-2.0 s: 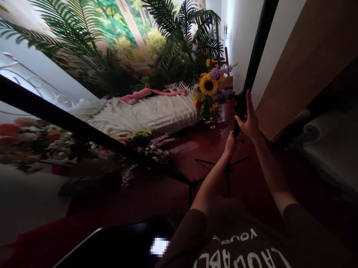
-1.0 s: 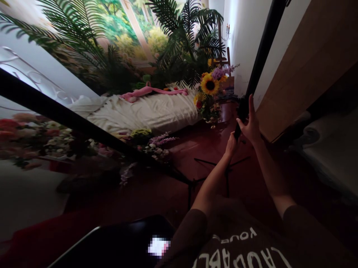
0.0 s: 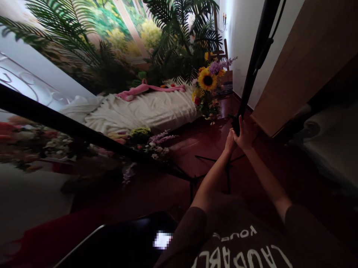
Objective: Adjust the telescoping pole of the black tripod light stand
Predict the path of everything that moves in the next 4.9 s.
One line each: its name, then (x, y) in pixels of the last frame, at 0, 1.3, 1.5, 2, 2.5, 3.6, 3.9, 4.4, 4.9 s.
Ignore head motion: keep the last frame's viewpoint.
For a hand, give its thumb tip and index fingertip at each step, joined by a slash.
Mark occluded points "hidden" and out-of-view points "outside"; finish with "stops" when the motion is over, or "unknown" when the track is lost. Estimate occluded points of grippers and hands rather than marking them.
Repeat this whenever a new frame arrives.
black tripod light stand: (240, 112) (240, 114) (240, 115) (240, 117) (238, 124) stops
black tripod light stand: (103, 140) (103, 140) (103, 140) (103, 140) (103, 140) (120, 151) (119, 154) (124, 152) (123, 155)
left hand: (237, 132)/(237, 129) (240, 133)/(236, 130) (240, 133)/(236, 130) (237, 137)/(234, 128) (195, 165)/(196, 166) (156, 161)/(157, 160) stops
right hand: (233, 130)/(238, 114) (242, 136)/(244, 132) (241, 134)/(243, 131) (241, 133)/(242, 135) (229, 152)/(231, 151) (165, 156)/(171, 167) (165, 160)/(177, 162) (177, 156)/(186, 155) (167, 156)/(177, 163)

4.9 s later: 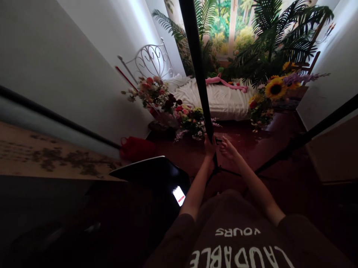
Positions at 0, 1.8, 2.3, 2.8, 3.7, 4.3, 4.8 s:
black tripod light stand: (208, 119) (207, 115) (207, 114) (207, 115) (206, 113) (206, 112) (205, 110)
right hand: (221, 136)/(225, 145) (211, 138)/(211, 134) (208, 136)/(210, 132) (209, 135)/(209, 131) (214, 138)/(211, 132) (208, 133)/(208, 129) (204, 126)/(206, 121)

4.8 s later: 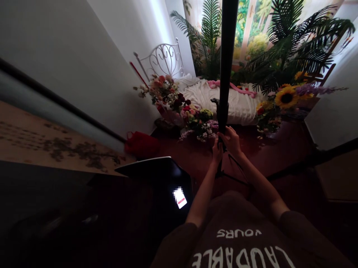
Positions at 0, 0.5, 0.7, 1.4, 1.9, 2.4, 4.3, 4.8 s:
black tripod light stand: (319, 158) (319, 158) (319, 158) (319, 158) (319, 158) (319, 158) (319, 158) (338, 154)
right hand: (218, 132)/(220, 127) (229, 135)/(227, 132) (238, 138)/(234, 138) (233, 148)/(230, 144) (228, 150)/(230, 146) (229, 148)/(229, 147) (289, 166)/(287, 172) (316, 172)/(304, 178)

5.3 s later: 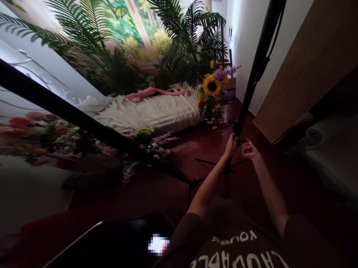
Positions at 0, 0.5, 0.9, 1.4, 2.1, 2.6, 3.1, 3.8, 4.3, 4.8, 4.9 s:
black tripod light stand: (242, 119) (241, 120) (241, 118) (241, 116) (241, 118) (242, 112) (243, 110) (242, 111) (242, 114) stops
right hand: (243, 139)/(248, 143) (240, 139)/(247, 142) (244, 143)/(246, 143) (240, 139)/(241, 136) (236, 134)/(236, 130) (242, 118)/(239, 116) (241, 115)/(237, 123) (240, 114)/(236, 122) (250, 121)/(242, 124) (244, 151)/(243, 142) (243, 151)/(242, 142)

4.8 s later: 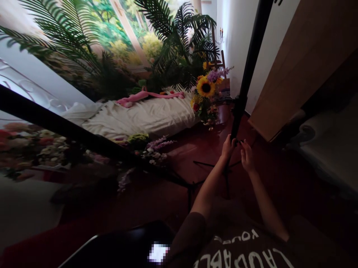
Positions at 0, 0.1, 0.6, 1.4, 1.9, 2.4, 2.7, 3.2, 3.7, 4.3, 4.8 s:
black tripod light stand: (237, 117) (237, 117) (237, 117) (238, 116) (237, 117) (236, 122) (236, 126) stops
black tripod light stand: (102, 146) (102, 146) (102, 146) (102, 146) (102, 146) (102, 146) (102, 146) (108, 150) (113, 156) (115, 154) (116, 154)
left hand: (234, 139)/(234, 137) (234, 138)/(234, 136) (235, 139)/(234, 136) (235, 139)/(234, 137) (234, 139)/(234, 137) (226, 151)/(228, 149) (178, 179)/(180, 179) (148, 169)/(148, 167) (147, 168)/(156, 166) (153, 168)/(156, 166) (154, 167)/(156, 167)
right hand: (242, 151)/(240, 142) (241, 151)/(239, 142) (240, 145)/(241, 137) (242, 135)/(240, 133) (239, 138)/(236, 139) (240, 137)/(238, 138) (241, 144)/(242, 147) (207, 159)/(210, 160) (176, 166)/(169, 176) (164, 164)/(173, 166) (164, 164)/(173, 164)

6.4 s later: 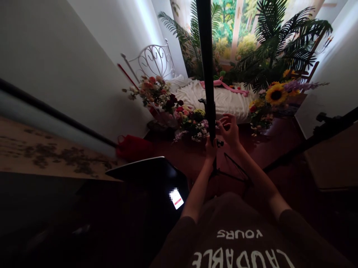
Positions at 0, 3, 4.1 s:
right hand: (218, 122)/(223, 111) (215, 140)/(216, 132) (219, 145)/(220, 142)

